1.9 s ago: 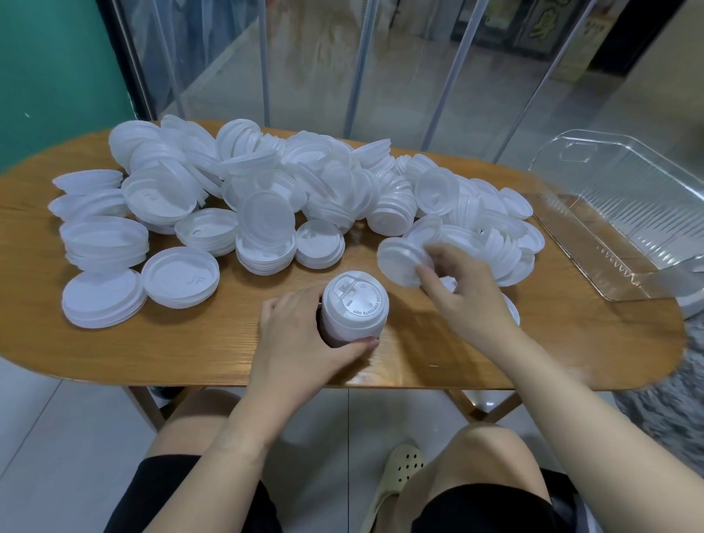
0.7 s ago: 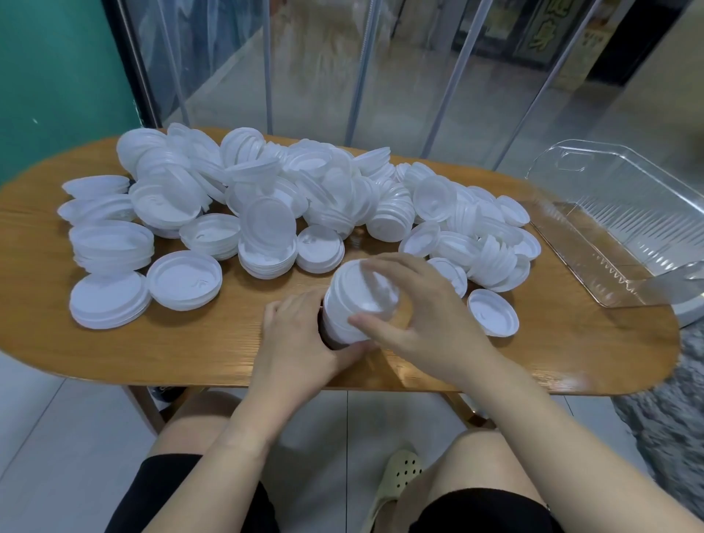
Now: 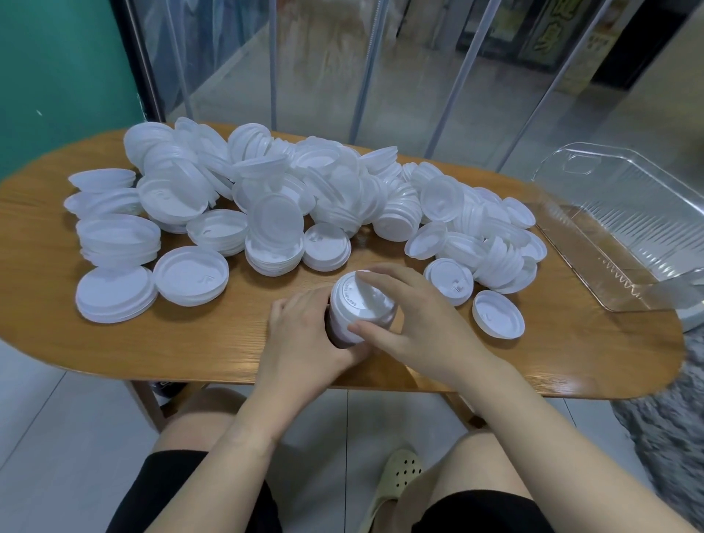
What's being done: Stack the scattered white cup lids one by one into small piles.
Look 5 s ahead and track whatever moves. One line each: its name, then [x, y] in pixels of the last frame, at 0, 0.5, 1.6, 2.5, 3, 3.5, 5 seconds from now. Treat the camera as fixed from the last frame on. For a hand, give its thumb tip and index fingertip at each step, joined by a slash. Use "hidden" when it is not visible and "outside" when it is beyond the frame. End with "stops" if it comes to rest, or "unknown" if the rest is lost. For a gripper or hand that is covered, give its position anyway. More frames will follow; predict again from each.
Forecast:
white cup lid: [498, 314] [498, 314] [471, 318] [444, 316] [369, 293] [364, 297] [371, 293]
white cup lid: [449, 280] [449, 280] [449, 280] [449, 280] [449, 280] [449, 280] [425, 282]
left hand: [375, 334]/[357, 290] [377, 335]/[356, 290] [386, 332]/[349, 284] [389, 345]/[352, 291] [386, 341]/[356, 299] [383, 346]/[357, 296] [391, 345]/[355, 278]
right hand: [352, 324]/[357, 273] [354, 330]/[362, 277] [480, 311]/[469, 317] [426, 333]/[449, 299] [356, 321]/[373, 263] [355, 322]/[375, 266] [412, 300]/[427, 262]

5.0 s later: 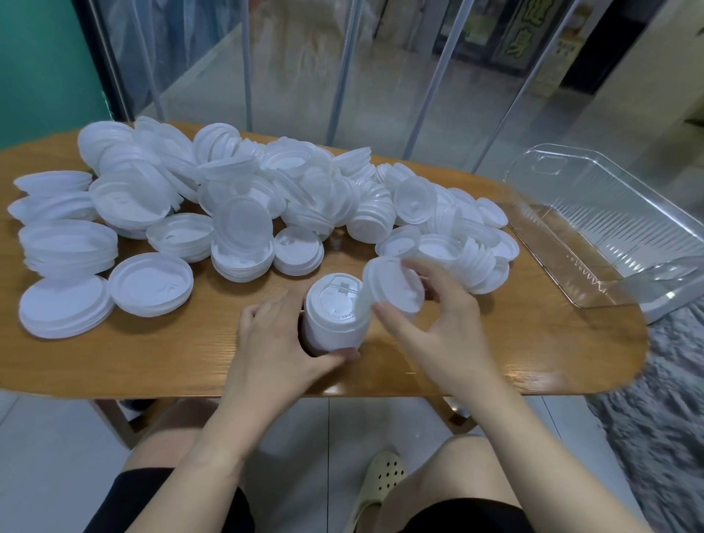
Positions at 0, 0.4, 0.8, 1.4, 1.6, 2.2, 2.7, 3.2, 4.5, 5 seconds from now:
tall stack of white cup lids: [334, 315] [336, 314] [334, 317] [332, 318] [324, 315] [256, 318] [266, 319] [279, 312] stops
white cup lid: [394, 286] [340, 293] [337, 300] [335, 300] [327, 298] [257, 300] [266, 301] [279, 294] hidden hidden
white cup lid: [242, 224] [242, 224] [242, 224] [242, 224] [242, 224] [243, 226] [315, 237] [342, 307] [278, 292] [282, 294]
left hand: [362, 351]/[325, 282] [359, 347]/[325, 309] [349, 349]/[330, 299] [346, 346]/[326, 298] [349, 349]/[311, 294] [279, 350]/[245, 299] [291, 351]/[257, 303] [303, 347]/[274, 293] [290, 343]/[277, 300] [294, 343]/[277, 293]
right hand: [381, 304]/[398, 264] [321, 316]/[340, 266] [319, 321]/[338, 276] [315, 327]/[339, 272] [335, 269]/[338, 270] [253, 229]/[271, 208] [338, 236]/[343, 236] [336, 336]/[349, 304] [260, 319]/[278, 267] [266, 321]/[285, 269]

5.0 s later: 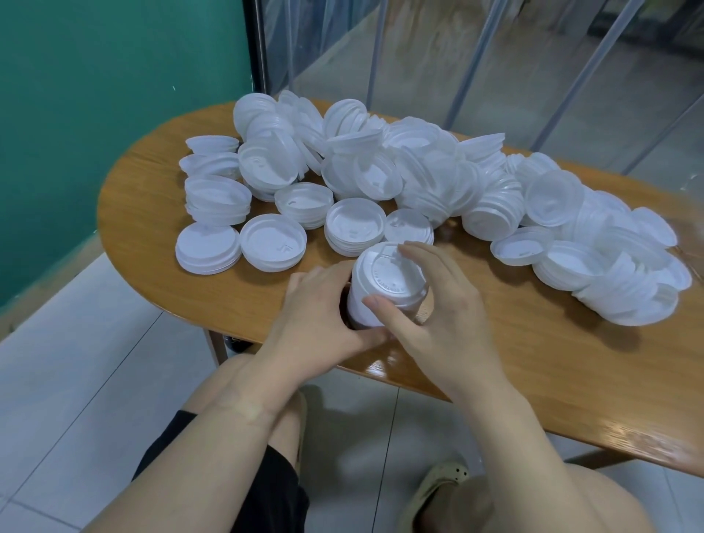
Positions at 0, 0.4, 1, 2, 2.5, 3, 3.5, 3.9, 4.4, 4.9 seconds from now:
tall stack of white cup lids: [383, 295] [383, 294] [342, 284] [379, 298] stops
white cup lid: [391, 275] [390, 273] [343, 263] [385, 279] [385, 277] [385, 278] [384, 277] hidden hidden hidden
white cup lid: [355, 221] [355, 221] [355, 219] [453, 284] [488, 277] [493, 287] [465, 249] [380, 275] stops
left hand: [392, 327]/[383, 273] [389, 325]/[381, 275] [361, 326]/[338, 268] [397, 345]/[375, 282] [396, 343]/[375, 282] [396, 342]/[375, 284] [397, 341]/[374, 281] [384, 334]/[369, 308] [381, 338]/[372, 294] [389, 337]/[376, 289]
right hand: [371, 298]/[396, 250] [367, 299]/[396, 245] [373, 246]/[367, 245] [444, 294]/[443, 295] [521, 263]/[506, 264] [490, 282]/[511, 269] [440, 272]/[472, 225] [353, 309]/[377, 251] [360, 312]/[381, 259] [383, 297]/[414, 238]

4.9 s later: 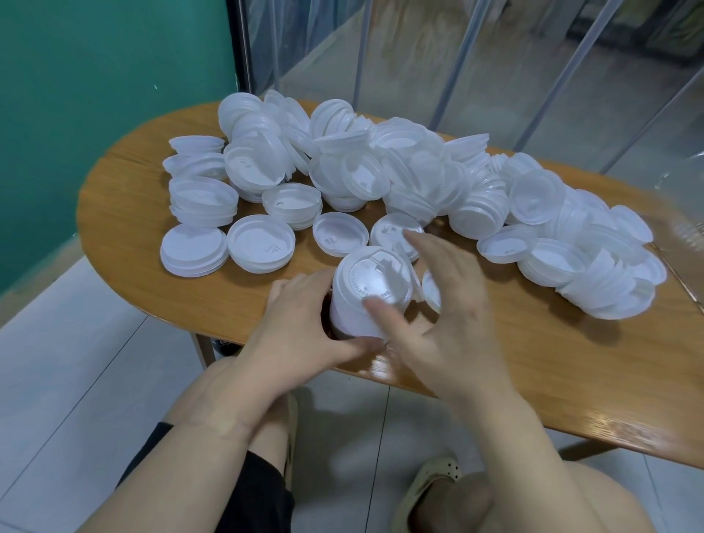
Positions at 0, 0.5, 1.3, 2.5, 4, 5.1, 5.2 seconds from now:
white cup lid: [435, 290] [449, 289] [479, 295] [365, 271] [376, 276] [387, 273] [388, 274]
white cup lid: [412, 277] [412, 277] [412, 277] [412, 277] [412, 277] [437, 283] [437, 285]
left hand: [380, 336]/[365, 288] [388, 339]/[365, 280] [388, 340]/[364, 288] [370, 339]/[362, 308] [386, 344]/[364, 287] [392, 330]/[370, 253] [391, 322]/[372, 251]
right hand: [373, 296]/[402, 237] [440, 318]/[434, 300] [507, 286]/[501, 294] [363, 295]/[384, 251] [433, 292]/[430, 274] [403, 307]/[426, 258] [402, 302]/[425, 258]

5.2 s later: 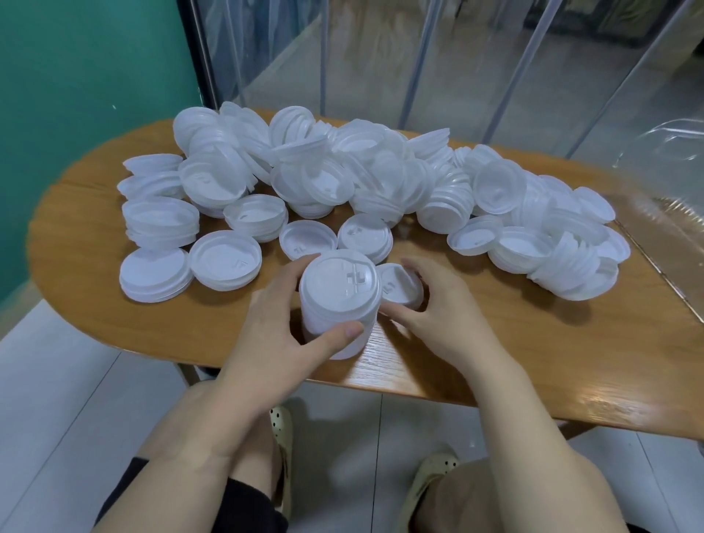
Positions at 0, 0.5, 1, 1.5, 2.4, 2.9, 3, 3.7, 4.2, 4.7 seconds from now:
tall stack of white cup lids: [339, 307] [337, 306] [341, 305] [342, 308] [272, 293] [257, 284] [257, 285] [325, 301] stops
white cup lid: [399, 287] [378, 255] [329, 279] [326, 284] [258, 260] [244, 250] [246, 252] [324, 274] [308, 278] hidden
white cup lid: [308, 241] [308, 241] [308, 241] [308, 241] [308, 241] [306, 244] [310, 253] [389, 303] [369, 246] [327, 277]
left hand: [359, 328]/[334, 258] [365, 333]/[321, 246] [362, 331]/[338, 261] [361, 331]/[329, 251] [297, 321]/[258, 248] [283, 314]/[243, 244] [285, 315]/[246, 245] [354, 334]/[323, 257] [357, 331]/[325, 257] [350, 328]/[323, 255]
right hand: [375, 304]/[394, 258] [387, 278]/[416, 220] [333, 303]/[355, 250] [332, 312]/[355, 250] [341, 273]/[337, 257] [315, 262]/[307, 264] [323, 257]/[310, 253] [378, 310]/[396, 271] [350, 273]/[372, 221] [309, 314]/[323, 249]

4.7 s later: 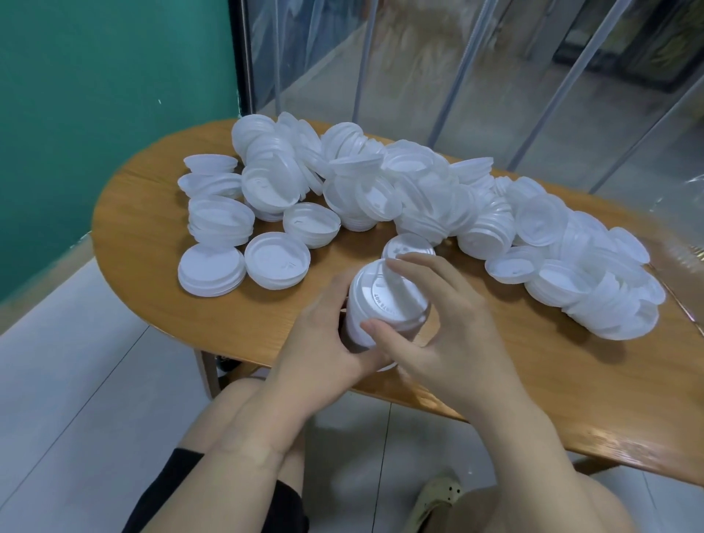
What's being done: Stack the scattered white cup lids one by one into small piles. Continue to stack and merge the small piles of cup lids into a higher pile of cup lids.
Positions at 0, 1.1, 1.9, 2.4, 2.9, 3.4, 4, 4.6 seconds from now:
tall stack of white cup lids: [382, 314] [349, 290] [367, 307] [370, 311] [371, 307] [370, 311] [488, 335] [560, 329]
white cup lid: [389, 292] [353, 262] [367, 282] hidden hidden hidden hidden hidden
white cup lid: [408, 251] [406, 252] [416, 257] [372, 284] [374, 284] [378, 282] [509, 308] [589, 307]
white cup lid: hidden hidden hidden [421, 292] [421, 292] [421, 292] [421, 292] [443, 293]
left hand: [401, 343]/[383, 271] [375, 332]/[348, 260] [396, 344]/[371, 271] [391, 348]/[368, 272] [390, 352]/[368, 272] [380, 372]/[363, 282] [470, 381]/[469, 307] [458, 321]/[443, 267]
right hand: [370, 326]/[385, 265] [387, 273]/[423, 242] [410, 284]/[422, 249] [359, 316]/[390, 274] [361, 323]/[389, 259] [383, 371]/[396, 308] [489, 382]/[503, 344] [564, 385]/[590, 380]

